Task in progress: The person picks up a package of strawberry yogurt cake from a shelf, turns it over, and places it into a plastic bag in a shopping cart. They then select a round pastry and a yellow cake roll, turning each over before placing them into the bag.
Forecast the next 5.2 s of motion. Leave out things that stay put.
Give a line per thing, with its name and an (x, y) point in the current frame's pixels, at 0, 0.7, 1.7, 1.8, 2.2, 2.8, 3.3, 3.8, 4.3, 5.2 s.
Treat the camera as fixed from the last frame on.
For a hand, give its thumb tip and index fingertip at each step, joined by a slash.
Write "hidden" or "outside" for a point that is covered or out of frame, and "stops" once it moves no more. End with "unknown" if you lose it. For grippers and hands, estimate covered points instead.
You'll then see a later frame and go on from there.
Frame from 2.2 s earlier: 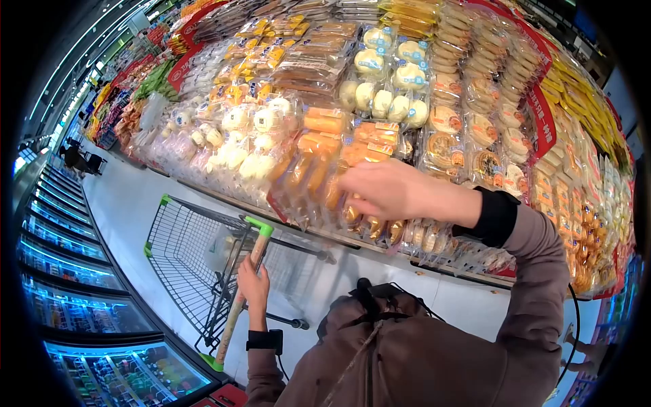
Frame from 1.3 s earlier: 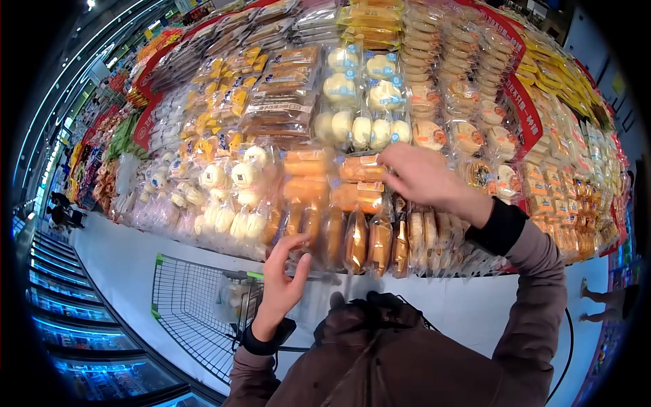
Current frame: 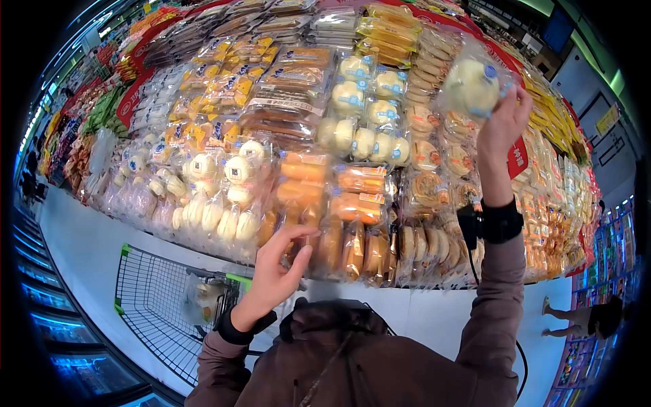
round pale cake in clear wrapper with blue label: (472, 86) (352, 256) (301, 272) (301, 272) (297, 274) (290, 275) (295, 280) (298, 281) (293, 278) (287, 285)
left hand: (306, 248)/(312, 230) (335, 259)/(339, 233) (256, 263)/(278, 246) (256, 262)/(278, 245) (248, 264)/(272, 245) (242, 263)/(266, 244) (244, 272)/(271, 249) (249, 273)/(274, 253) (247, 271)/(270, 251) (275, 300)/(276, 271)
right hand: (512, 86)/(507, 87) (399, 232)/(398, 225) (340, 254)/(321, 248) (340, 257)/(321, 248) (334, 262)/(312, 248) (334, 265)/(308, 251) (342, 269)/(321, 250) (340, 268)/(323, 248) (339, 267)/(316, 251) (324, 293)/(325, 242)

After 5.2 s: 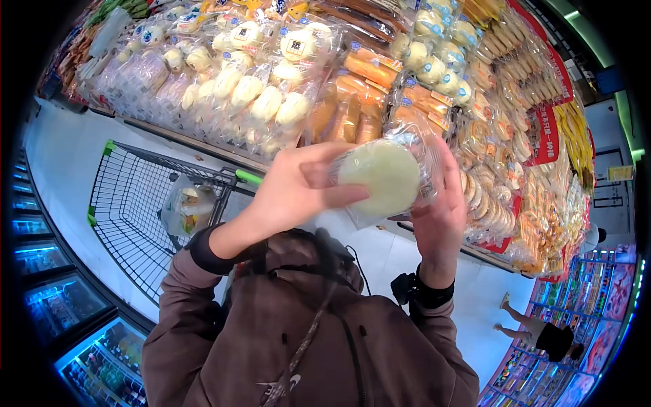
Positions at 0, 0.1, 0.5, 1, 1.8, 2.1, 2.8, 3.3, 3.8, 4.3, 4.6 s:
round pale cake in clear wrapper with blue label: (378, 178) (378, 179) (376, 184) (365, 200) (367, 299) (324, 327) (139, 303) (135, 229) (165, 207) (177, 201) hidden
left hand: (360, 195)/(358, 158) (360, 193)/(362, 157) (357, 192)/(363, 158) (347, 210)/(344, 180) (347, 327)/(344, 298) (324, 347)/(308, 319) (143, 310)/(137, 293) (138, 234)/(134, 225) (177, 210)/(172, 201) (179, 205)/(173, 201) (186, 198)/(178, 197)
right hand: (444, 193)/(437, 137) (421, 195)/(430, 142) (413, 201)/(423, 153) (397, 215)/(410, 169) (393, 280)/(398, 277) (354, 316)/(359, 312) (169, 260)/(167, 265) (131, 197)/(134, 194) (164, 187)/(166, 187) (171, 188)/(174, 187) (166, 183)/(170, 184)

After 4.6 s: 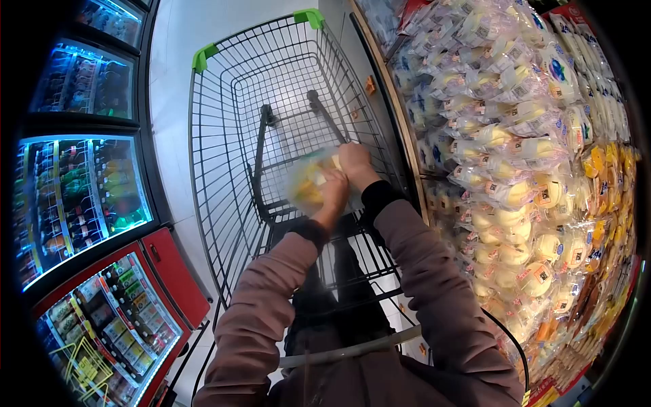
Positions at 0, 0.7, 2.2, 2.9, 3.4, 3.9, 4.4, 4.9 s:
clear plastic bag of pastries: (314, 182) (322, 185) (326, 183) (326, 179) (330, 172) (331, 171) (322, 173) (322, 173)
left hand: (338, 180)/(331, 167) (341, 179)/(337, 169) (293, 176)/(287, 174) (300, 166)/(292, 162) (302, 179)/(286, 166) (316, 299)/(309, 278) (266, 344)/(252, 324) (270, 350)/(256, 335)
right hand: (343, 154)/(344, 156) (349, 157)/(350, 160) (357, 165)/(357, 164) (348, 152)/(349, 148) (351, 159)/(355, 154) (402, 319)/(414, 312) (413, 324)/(419, 323) (394, 339)/(406, 330)

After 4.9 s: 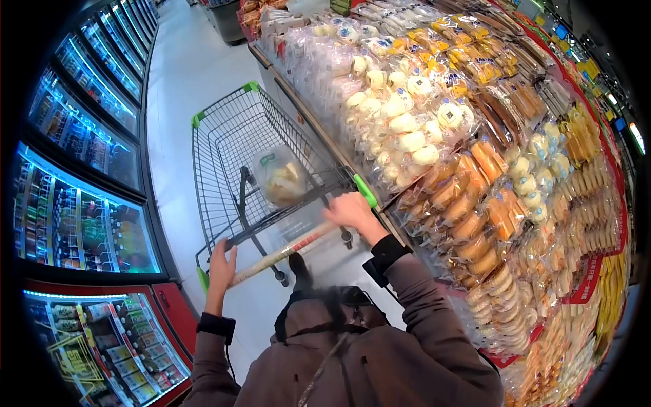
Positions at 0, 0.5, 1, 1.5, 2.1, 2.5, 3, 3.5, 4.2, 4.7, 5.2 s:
wire shopping cart with green corners: (260, 171) (264, 182) (266, 194) (277, 217) (293, 230) (304, 237) (311, 247) (322, 265) (336, 296) (344, 307) (352, 314)
left hand: (234, 248)/(225, 239) (241, 261)/(232, 251) (250, 289)/(243, 279) (263, 331)/(258, 323) (292, 358)/(284, 349) (350, 374)/(331, 364) (377, 375)/(359, 376) (392, 389)/(379, 391) outside outside outside
right hand: (326, 212)/(339, 211) (332, 215)/(344, 218) (342, 255)/(357, 252) (364, 296)/(373, 294) (387, 321)/(393, 320) (379, 360)/(394, 345) (395, 369)/(405, 357) (412, 375)/(418, 368) (424, 395)/(427, 392) (430, 404)/(433, 402) outside/(438, 405)

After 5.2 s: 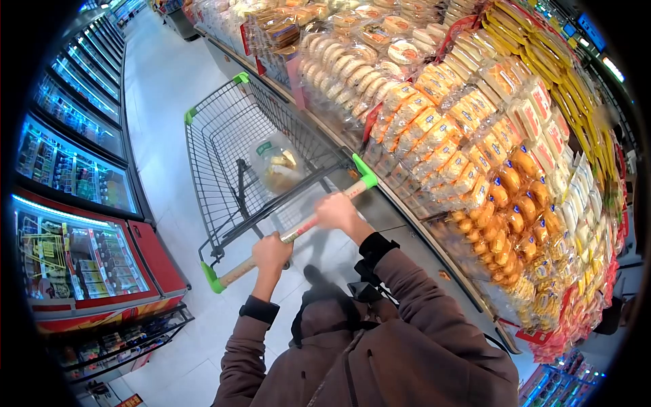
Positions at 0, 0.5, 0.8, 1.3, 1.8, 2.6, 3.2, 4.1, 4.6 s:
wire shopping cart with green corners: (255, 165) (276, 172) (297, 171) (320, 182) (328, 203) (347, 242) (384, 280) (389, 316) (386, 316)
left hand: (290, 237)/(278, 242) (302, 248)/(289, 253) (309, 249)/(297, 253) (323, 258)/(310, 262) (339, 273)/(327, 273) (356, 302)/(345, 304) (390, 331)/(379, 335) (411, 354)/(402, 357) (409, 352)/(400, 355)
right hand: (321, 216)/(323, 213) (335, 229)/(336, 224) (340, 229)/(341, 227) (356, 238)/(358, 236) (372, 252)/(372, 247) (391, 284)/(393, 280) (416, 308)/(417, 305) (436, 330)/(438, 326) (436, 328)/(438, 325)

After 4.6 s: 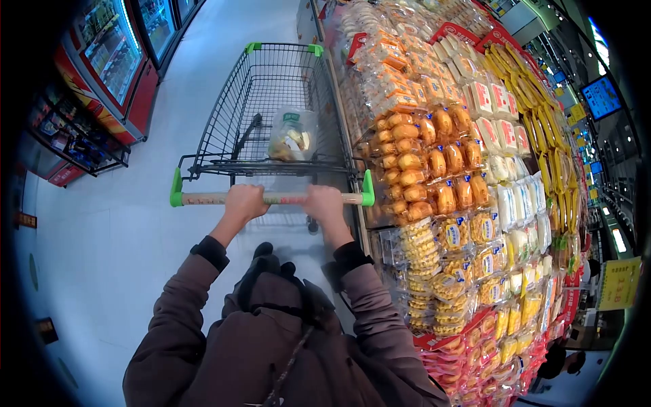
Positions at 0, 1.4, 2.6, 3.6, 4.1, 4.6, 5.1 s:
wire shopping cart with green corners: (275, 119) (283, 111) (305, 78) (341, 108) (345, 125) stops
left hand: (266, 201)/(256, 197) (269, 191)/(257, 189) (305, 158)/(301, 154) (365, 171)/(364, 156) (468, 279)/(480, 271) (467, 282)/(478, 273) (471, 289)/(481, 283)
right hand: (307, 199)/(311, 197) (307, 190)/(312, 188) (314, 165)/(318, 162) (421, 285)/(428, 278) (484, 334)/(491, 329) (517, 353)/(518, 353) (486, 355)/(503, 345)

